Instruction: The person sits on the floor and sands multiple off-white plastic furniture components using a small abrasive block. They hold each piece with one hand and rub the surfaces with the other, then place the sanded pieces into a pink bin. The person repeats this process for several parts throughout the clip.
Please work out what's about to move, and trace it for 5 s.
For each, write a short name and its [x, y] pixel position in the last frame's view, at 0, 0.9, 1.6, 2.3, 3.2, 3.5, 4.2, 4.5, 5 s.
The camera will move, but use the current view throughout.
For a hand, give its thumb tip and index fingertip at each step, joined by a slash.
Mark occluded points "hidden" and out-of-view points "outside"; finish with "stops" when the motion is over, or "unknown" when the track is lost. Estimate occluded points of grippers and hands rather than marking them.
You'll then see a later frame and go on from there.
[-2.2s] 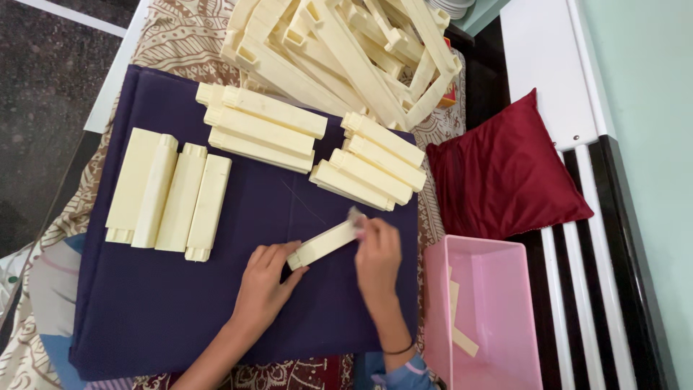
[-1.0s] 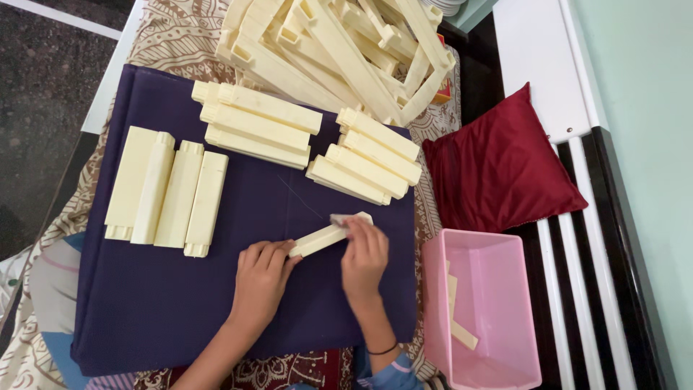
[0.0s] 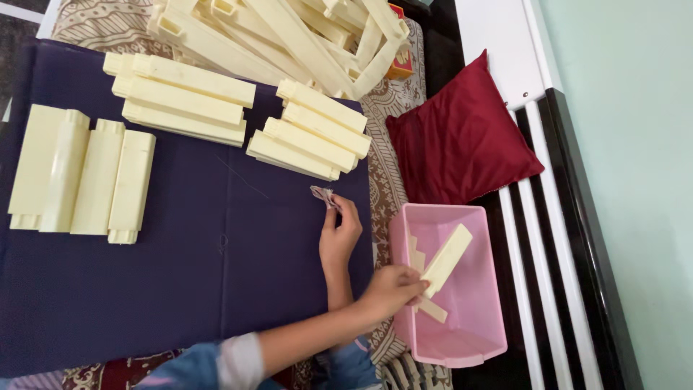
off-white plastic furniture leg: [446, 260] [418, 232] stops
off-white plastic furniture leg: [65, 171] [77, 168] [75, 162] [51, 200] [261, 244] [259, 244] [279, 229] stops
pink and gray abrasive pad: [325, 197] [321, 198] [322, 199] [322, 199] [339, 214] [330, 216] [324, 232] [316, 226] [309, 239]
left hand: [426, 289]/[424, 285] [98, 215]/[57, 194] [81, 194]/[67, 171] [94, 205]/[54, 183] [266, 259]/[265, 230] [222, 280]/[215, 244] [243, 257]/[241, 226] stops
right hand: [331, 206]/[333, 198] [326, 206]/[328, 197] [327, 207]/[328, 198] [328, 205]/[330, 197] [357, 209]/[341, 204] [349, 208]/[337, 191] [315, 242]/[340, 200] [313, 231]/[314, 219] [309, 225]/[303, 227]

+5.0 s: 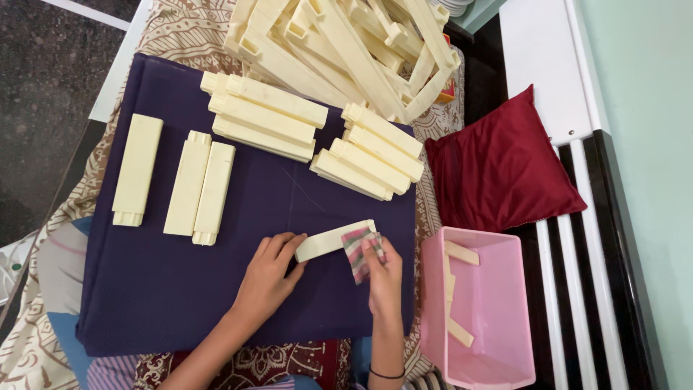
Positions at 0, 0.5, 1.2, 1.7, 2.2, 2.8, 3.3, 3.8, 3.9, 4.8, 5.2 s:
off-white plastic furniture leg: [334, 241] [339, 238] [338, 240] [337, 240] [338, 241] [340, 242] [340, 244] [341, 243] [336, 246] [344, 248] [343, 252]
pink and gray abrasive pad: [363, 252] [325, 243] [323, 245] [303, 259] [305, 262] [353, 284] [323, 248] [308, 263] [336, 247] [387, 241] [324, 244]
left hand: [302, 265]/[303, 234] [304, 268]/[300, 239] [303, 270]/[286, 218] [299, 266]/[275, 214] [297, 273]/[296, 225] [310, 264]/[306, 248] [302, 270]/[301, 253] [298, 269]/[296, 254] [300, 269]/[300, 254] [312, 264]/[302, 241] [305, 272]/[304, 233]
right hand: [364, 239]/[357, 240] [328, 265]/[321, 240] [330, 264]/[321, 244] [316, 270]/[302, 258] [315, 274]/[302, 255] [350, 267]/[351, 266] [329, 258]/[320, 243] [310, 264]/[303, 250] [340, 247]/[332, 238] [387, 251]/[390, 227] [323, 264]/[318, 238]

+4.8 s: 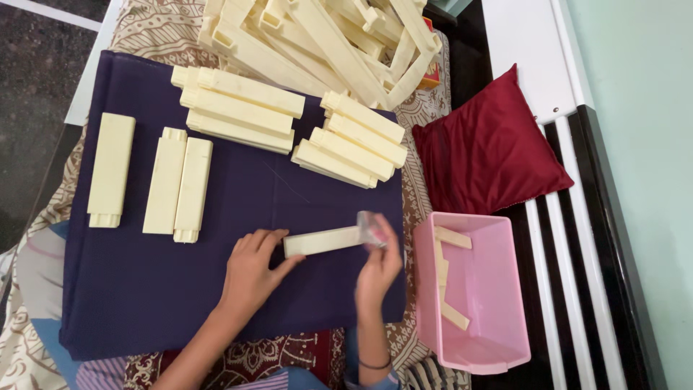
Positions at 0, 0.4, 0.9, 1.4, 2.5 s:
off-white plastic furniture leg: [328, 239] [328, 244] [325, 243] [320, 243] [319, 229]
pink and gray abrasive pad: [371, 230] [308, 236] [308, 245] [338, 234] [351, 230]
left hand: [297, 257]/[285, 234] [290, 265]/[287, 226] [287, 261]/[280, 219] [292, 264]/[284, 224] [293, 259]/[283, 230]
right hand: [373, 241]/[374, 216] [308, 256]/[301, 230] [313, 269]/[300, 240] [336, 254]/[330, 226] [362, 239]/[356, 211]

